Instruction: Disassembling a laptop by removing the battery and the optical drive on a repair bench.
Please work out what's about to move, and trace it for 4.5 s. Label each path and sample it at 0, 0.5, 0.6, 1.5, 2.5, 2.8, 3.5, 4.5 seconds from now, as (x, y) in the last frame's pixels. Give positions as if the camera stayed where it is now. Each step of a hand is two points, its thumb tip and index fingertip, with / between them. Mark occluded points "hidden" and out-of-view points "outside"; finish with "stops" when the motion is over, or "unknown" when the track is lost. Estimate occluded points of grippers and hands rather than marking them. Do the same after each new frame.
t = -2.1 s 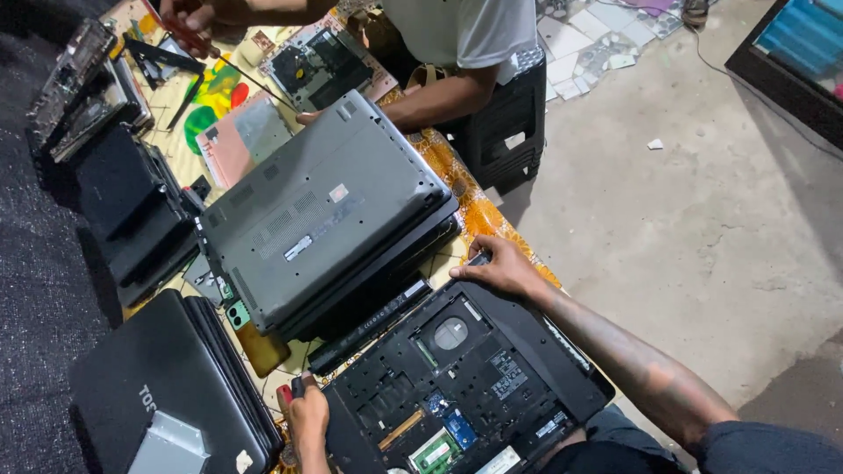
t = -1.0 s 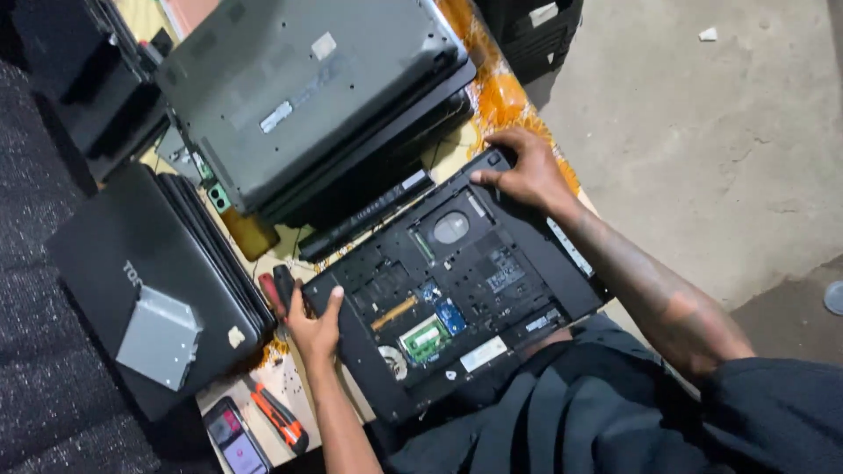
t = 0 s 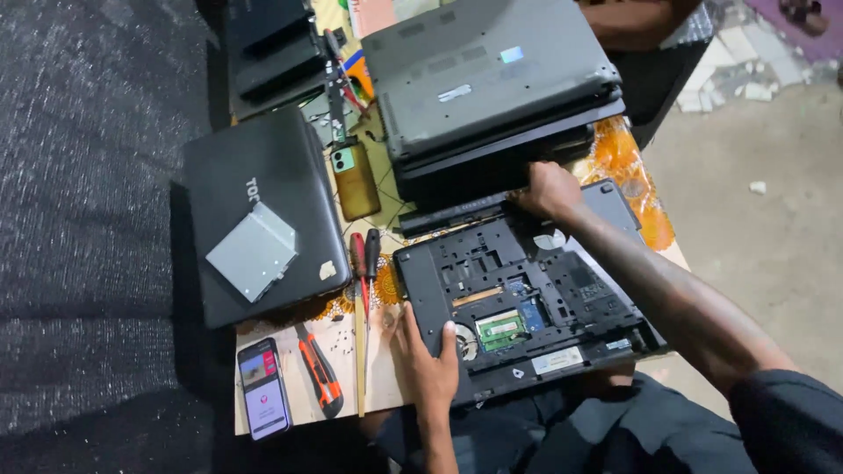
long black laptop battery: (472, 213) (474, 211) (476, 211) (474, 207) (535, 381) (546, 356) (565, 356) (573, 398)
left hand: (447, 325)/(404, 304) (442, 329)/(401, 309) (443, 329)/(401, 309) (448, 329)/(409, 308) (503, 379)/(464, 315) (343, 379)/(327, 362) (302, 394)/(276, 372) (472, 359)/(458, 315)
right hand: (513, 193)/(524, 187) (524, 193)/(523, 187) (520, 197)/(522, 183) (515, 202)/(516, 179) (598, 450)/(553, 384) (606, 419)/(569, 358) (618, 417)/(582, 356) (655, 458)/(593, 393)

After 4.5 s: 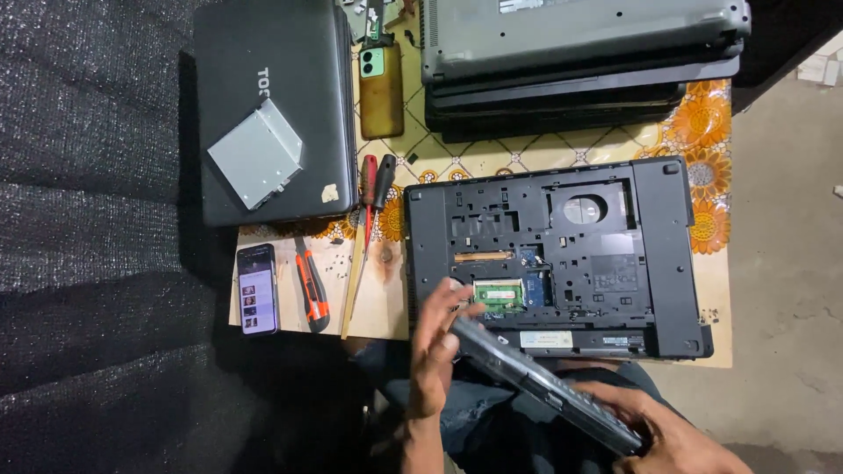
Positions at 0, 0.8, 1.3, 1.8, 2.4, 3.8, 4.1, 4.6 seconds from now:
long black laptop battery: (548, 386) (567, 389) (559, 367) (553, 358) (543, 345) stops
left hand: (450, 339)/(451, 282) (471, 385)/(473, 368) (495, 390)/(451, 346) (478, 375)/(449, 338) (479, 363)/(451, 331) stops
right hand: (610, 463)/(571, 383) (630, 412)/(631, 387) (633, 398)/(649, 354) (628, 378)/(639, 338) (620, 365)/(631, 319) stops

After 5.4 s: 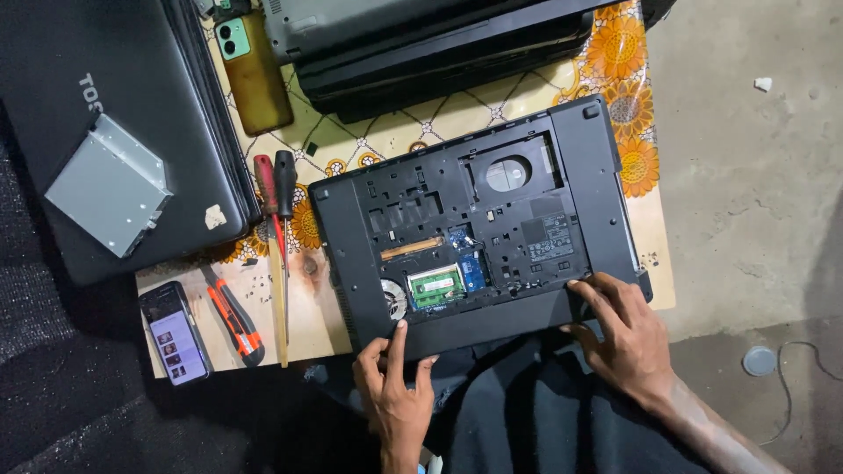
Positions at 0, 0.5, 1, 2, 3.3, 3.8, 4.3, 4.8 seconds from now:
left hand: (427, 360)/(402, 325) (425, 362)/(405, 336) (422, 358)/(402, 335) (422, 352)/(401, 323) (473, 340)/(461, 319) (470, 336)/(457, 316) (461, 335)/(457, 319) (461, 351)/(458, 321)
right hand: (566, 331)/(577, 282) (579, 329)/(580, 292) (575, 329)/(571, 288) (570, 332)/(562, 281) (520, 337)/(501, 311) (515, 335)/(504, 310) (510, 331)/(502, 310) (510, 327)/(502, 308)

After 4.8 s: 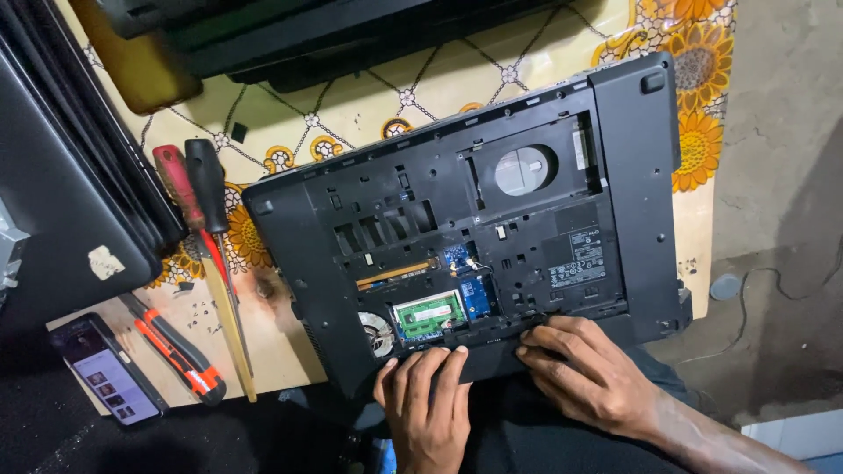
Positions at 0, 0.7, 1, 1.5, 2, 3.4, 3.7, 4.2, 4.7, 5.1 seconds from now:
long black laptop battery: (501, 357) (499, 365) (504, 374) (499, 364) stops
left hand: (464, 379)/(461, 353) (449, 382)/(467, 361) (455, 389)/(467, 372) (458, 382)/(463, 356) (460, 378)/(462, 351) (465, 377)/(452, 350) (467, 381)/(458, 350) (466, 387)/(459, 360) (468, 391)/(459, 355) (468, 385)/(458, 351)
right hand: (528, 371)/(520, 351) (534, 372)/(530, 345) (537, 385)/(533, 360) (534, 380)/(530, 351) (535, 374)/(534, 347) (535, 373)/(538, 331) (530, 374)/(532, 329) stops

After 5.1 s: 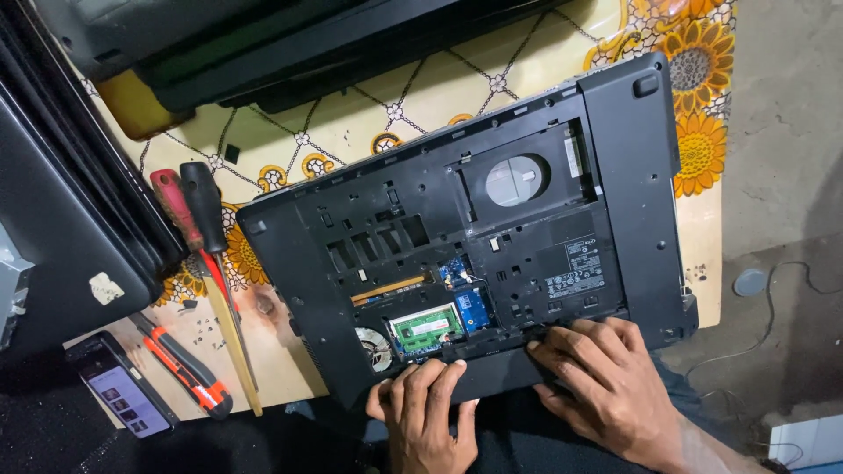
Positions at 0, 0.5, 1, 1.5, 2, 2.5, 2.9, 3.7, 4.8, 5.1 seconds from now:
left hand: (472, 398)/(460, 365) (471, 406)/(449, 348) (466, 390)/(459, 365) (469, 392)/(459, 366) (485, 392)/(465, 363) (482, 391)/(464, 363) (464, 389)/(451, 364) (461, 400)/(453, 383) stops
right hand: (537, 387)/(531, 347) (537, 391)/(530, 345) (539, 382)/(529, 346) (544, 381)/(531, 346) (534, 389)/(531, 345) (535, 387)/(537, 351) (539, 384)/(532, 345) (546, 383)/(539, 352) (549, 398)/(549, 351) (546, 396)/(553, 348)

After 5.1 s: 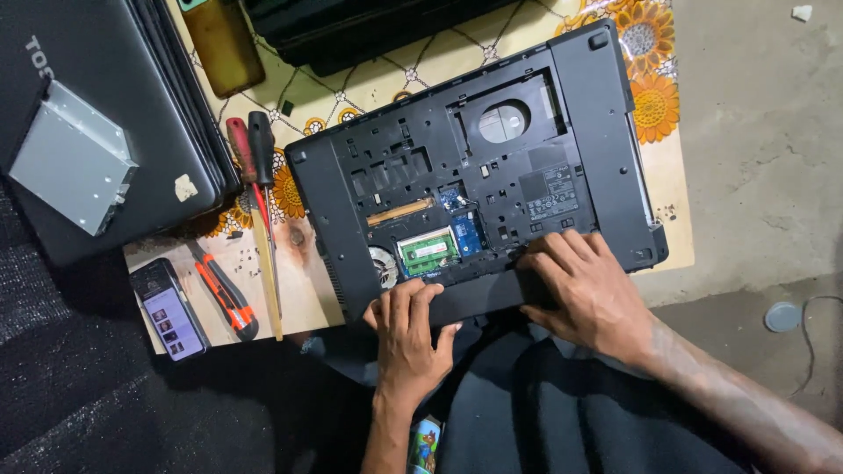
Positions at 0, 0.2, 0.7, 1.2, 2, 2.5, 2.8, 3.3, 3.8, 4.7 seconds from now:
right hand: (524, 311)/(529, 265) (524, 309)/(528, 263) (525, 307)/(524, 259) (525, 307)/(519, 258) (522, 303)/(508, 263) stops

